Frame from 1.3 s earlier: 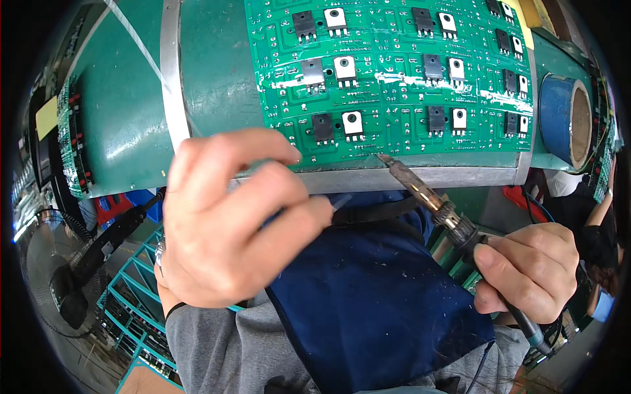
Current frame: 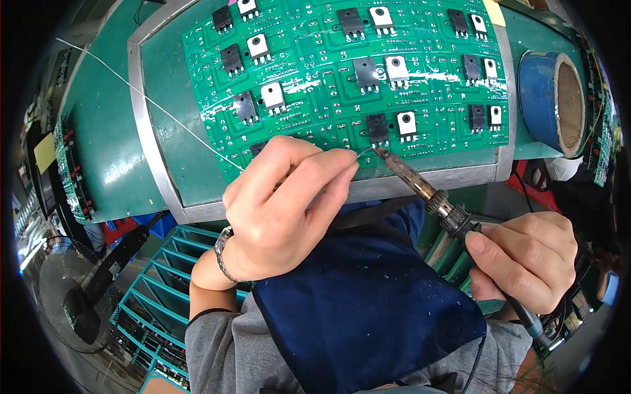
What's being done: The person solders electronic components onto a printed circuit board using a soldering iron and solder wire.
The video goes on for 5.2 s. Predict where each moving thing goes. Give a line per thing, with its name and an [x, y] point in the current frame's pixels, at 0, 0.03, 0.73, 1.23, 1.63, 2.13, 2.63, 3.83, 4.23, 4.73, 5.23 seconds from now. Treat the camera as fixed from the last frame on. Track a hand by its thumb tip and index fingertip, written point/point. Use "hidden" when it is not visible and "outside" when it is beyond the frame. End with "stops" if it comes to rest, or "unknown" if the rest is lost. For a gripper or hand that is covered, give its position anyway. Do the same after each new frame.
soldering iron: [456, 221] [456, 221] [467, 219] [465, 217] [477, 228] [477, 220] [475, 222] [492, 227] [478, 195] [461, 171] [461, 169]
thin silver solder wire: [189, 131] [189, 131] [196, 120] [194, 125] [196, 121] [205, 114] [207, 111] [201, 98] [178, 90] [181, 86] [184, 82]
left hand: [337, 167]/[346, 153] [337, 166]/[346, 152] [350, 167]/[365, 153] [350, 168]/[369, 151] [352, 167]/[371, 152] [364, 163]/[383, 145] [359, 162]/[381, 145] [343, 160]/[365, 139] [323, 124]/[334, 106] [326, 123]/[334, 101] [328, 122]/[337, 101]
right hand: [462, 271]/[472, 242] [462, 271]/[472, 242] [473, 268]/[484, 239] [475, 271]/[487, 235] [482, 282]/[497, 246] [482, 275]/[496, 236] [477, 283]/[496, 239] [495, 282]/[509, 248] [485, 268]/[503, 214] [470, 245]/[486, 188] [473, 242]/[486, 186]

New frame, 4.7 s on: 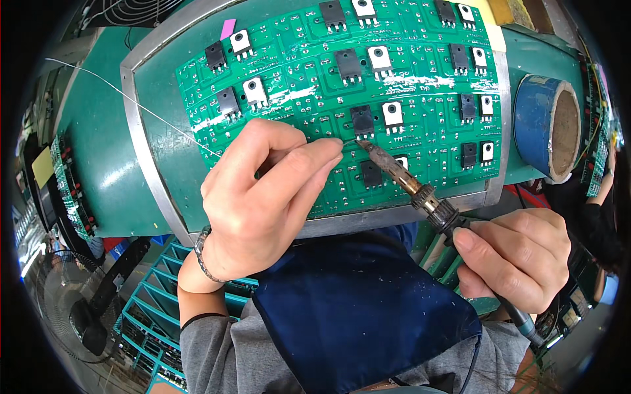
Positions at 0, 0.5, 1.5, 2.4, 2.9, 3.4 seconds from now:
soldering iron: [446, 217] [446, 215] [460, 213] [464, 223] [561, 230] [516, 232]
thin silver solder wire: [179, 131] [182, 127] [188, 126] [183, 128] [106, 136] [133, 92]
left hand: [322, 162]/[329, 145] [324, 161]/[332, 144] [333, 164]/[348, 145] [324, 164]/[344, 145] [242, 115]/[238, 102] [233, 26]/[230, 20]
right hand: [448, 282]/[467, 233] [451, 279]/[468, 230] [468, 276]/[481, 230] [467, 289]/[487, 238] [568, 225]/[574, 209] [493, 245]/[513, 217]

